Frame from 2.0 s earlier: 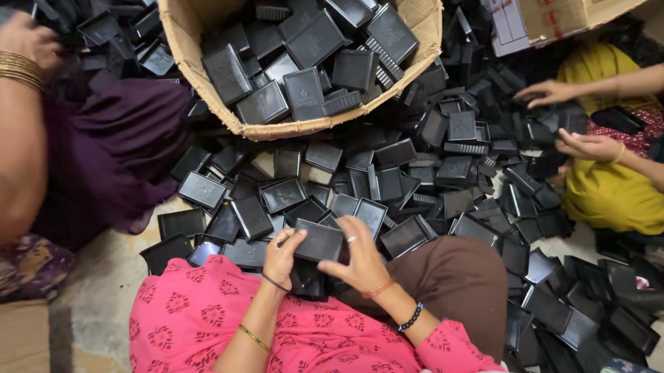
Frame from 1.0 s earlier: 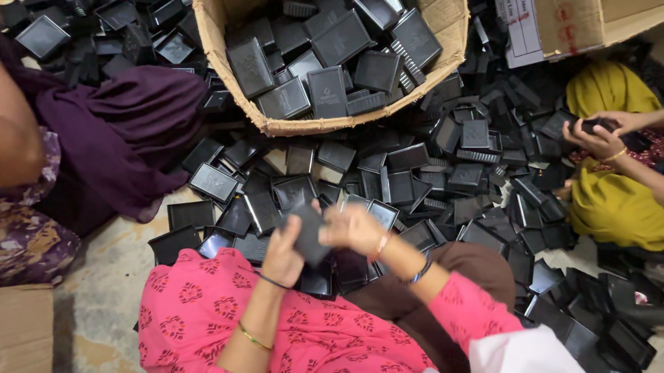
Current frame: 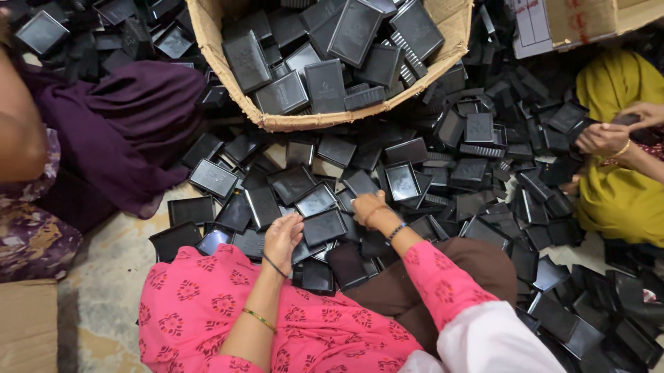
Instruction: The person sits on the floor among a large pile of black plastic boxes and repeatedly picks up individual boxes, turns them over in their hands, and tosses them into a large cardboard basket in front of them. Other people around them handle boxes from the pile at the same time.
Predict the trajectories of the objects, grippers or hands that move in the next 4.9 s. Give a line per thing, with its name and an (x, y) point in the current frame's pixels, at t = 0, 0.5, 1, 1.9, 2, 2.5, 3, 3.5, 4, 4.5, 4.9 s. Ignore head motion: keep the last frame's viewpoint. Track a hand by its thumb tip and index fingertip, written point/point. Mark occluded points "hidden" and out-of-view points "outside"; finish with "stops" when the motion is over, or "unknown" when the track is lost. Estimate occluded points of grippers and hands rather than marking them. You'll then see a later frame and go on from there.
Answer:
black plastic box with embossed lettering: (324, 227) (306, 234) (332, 227) (331, 252) (330, 255) (372, 80) stops
black plastic box: hidden (394, 248) (394, 248) (394, 248) (394, 248) (391, 255) (325, 240) (332, 245) (340, 248) (349, 228) (336, 222)
black plastic box half: hidden hidden hidden hidden hidden hidden hidden (368, 185) (360, 221) hidden hidden
left hand: (294, 217)/(297, 215) (291, 212)/(286, 198) (317, 218)/(322, 218) (290, 214)/(309, 233) (291, 213)/(305, 233) (303, 210)/(315, 217) (321, 219)/(319, 208) (331, 222)/(326, 215) (320, 211)/(326, 208) (320, 208)/(333, 198) (314, 207)/(324, 191)
right hand: (359, 217)/(359, 213) (328, 230)/(328, 225) (333, 226)/(336, 203) (326, 271)/(332, 248) (325, 270)/(330, 252) (395, 238)/(397, 231) (430, 197)/(436, 196) (369, 207)/(382, 196) (361, 239)/(370, 222) (338, 247)/(346, 220) (346, 225)/(348, 217)

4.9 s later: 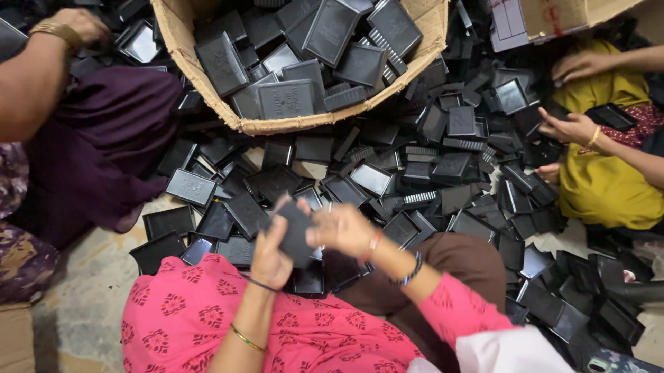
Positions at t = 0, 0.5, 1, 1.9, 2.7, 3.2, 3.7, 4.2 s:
black plastic box: (345, 193) (339, 196) (268, 246) (291, 249) hidden hidden hidden hidden
black plastic box: hidden hidden (342, 195) (342, 195) (337, 195) (288, 232) (305, 252) (300, 236)
left hand: (275, 217)/(286, 199) (284, 216)/(286, 213) (251, 214)/(254, 218) (251, 219)/(285, 220) (252, 212)/(275, 217) (276, 216)/(287, 195) (301, 219)/(303, 218) (256, 212)/(289, 200)
right hand: (309, 233)/(312, 224) (336, 213)/(338, 208) (299, 223)/(303, 219) (299, 280)/(303, 239) (333, 210)/(346, 185) (324, 228)/(317, 227) (353, 215)/(358, 207) (305, 256)/(307, 226)

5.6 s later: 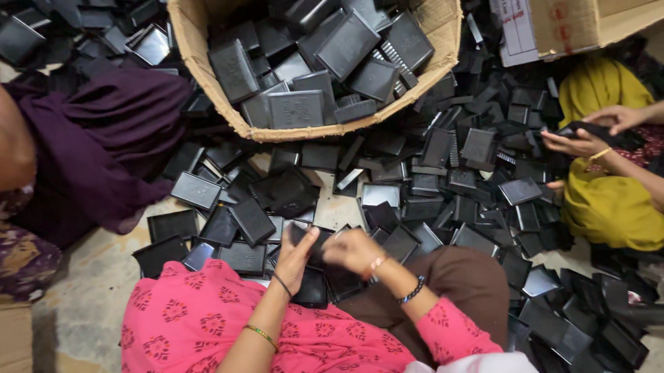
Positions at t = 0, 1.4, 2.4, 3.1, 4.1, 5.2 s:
black plastic box: hidden hidden (325, 205) (298, 253) (299, 243) hidden
left hand: (309, 232)/(295, 221) (267, 219)/(300, 208) (286, 225)/(282, 217) (290, 224)/(293, 221) (282, 223)/(287, 209) (275, 223)/(280, 220)
right hand: (332, 256)/(330, 249) (305, 264)/(315, 225) (326, 222)/(327, 218) (355, 216)/(372, 198) (297, 268)/(306, 235) (357, 186)/(356, 184)

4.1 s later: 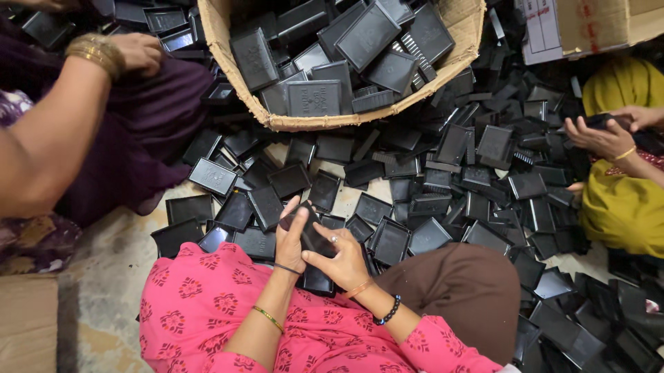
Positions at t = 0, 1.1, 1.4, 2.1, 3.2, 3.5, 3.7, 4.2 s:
black plastic box: hidden hidden hidden (299, 235) (302, 251) (295, 225) outside outside
left hand: (294, 211)/(299, 199) (286, 213)/(291, 210) (296, 216)/(300, 213) (283, 202)/(294, 195) (267, 214)/(295, 221) (254, 204)/(277, 208) (245, 206)/(273, 204) (294, 209)/(302, 206)
right hand: (307, 256)/(317, 224) (369, 180)/(367, 178) (355, 175)/(351, 168) (321, 217)/(333, 202) (310, 271)/(310, 239) (308, 236)/(314, 224) (332, 146)/(330, 139) (319, 233)/(319, 236)

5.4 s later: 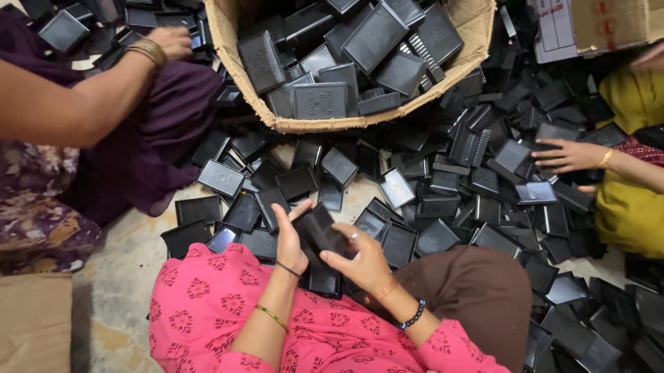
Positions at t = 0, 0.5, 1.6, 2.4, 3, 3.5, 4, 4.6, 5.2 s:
black plastic box: (322, 234) (313, 235) (384, 85) stops
black plastic box: hidden hidden (316, 219) (346, 219) (330, 240) (330, 137) (307, 53) stops
black plastic box: hidden hidden hidden hidden hidden hidden (394, 184) (312, 241) (318, 256)
left hand: (277, 209)/(310, 206) (314, 225)/(309, 202) (315, 218)/(308, 206) (325, 219)/(334, 222) (294, 209)/(326, 206) (288, 200)/(294, 178) (312, 227)/(318, 223) (311, 224)/(305, 206) (322, 226)/(325, 226)
right hand: (324, 254)/(333, 226) (329, 250)/(332, 226) (318, 256)/(325, 253) (362, 224)/(368, 218) (325, 261)/(334, 229) (354, 180)/(356, 172) (406, 193)/(409, 191) (361, 226)/(382, 203) (378, 222)/(392, 204)

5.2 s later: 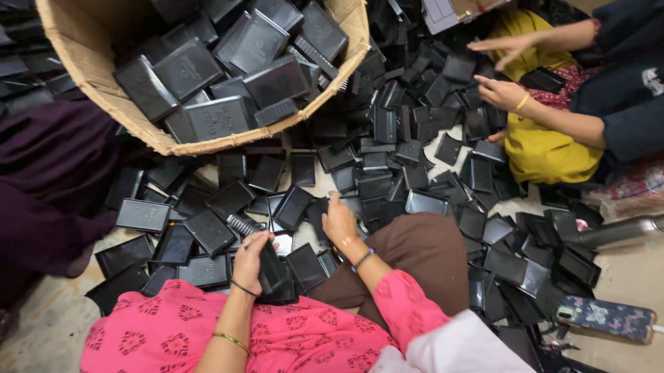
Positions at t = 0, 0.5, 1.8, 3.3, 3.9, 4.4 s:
black plastic box: (269, 265) (274, 249) (172, 99) stops
black plastic box: hidden hidden (288, 206) (267, 241) (286, 223) hidden
left hand: (266, 235)/(270, 234) (229, 230)/(266, 216) (235, 225)/(257, 229) (255, 228)/(259, 211) (286, 239)/(286, 237) (228, 226)/(235, 226)
right hand: (323, 216)/(332, 196) (281, 259)/(284, 235) (290, 222)/(293, 217) (286, 248)/(278, 230) (297, 240)/(291, 233) (302, 252)/(308, 219)

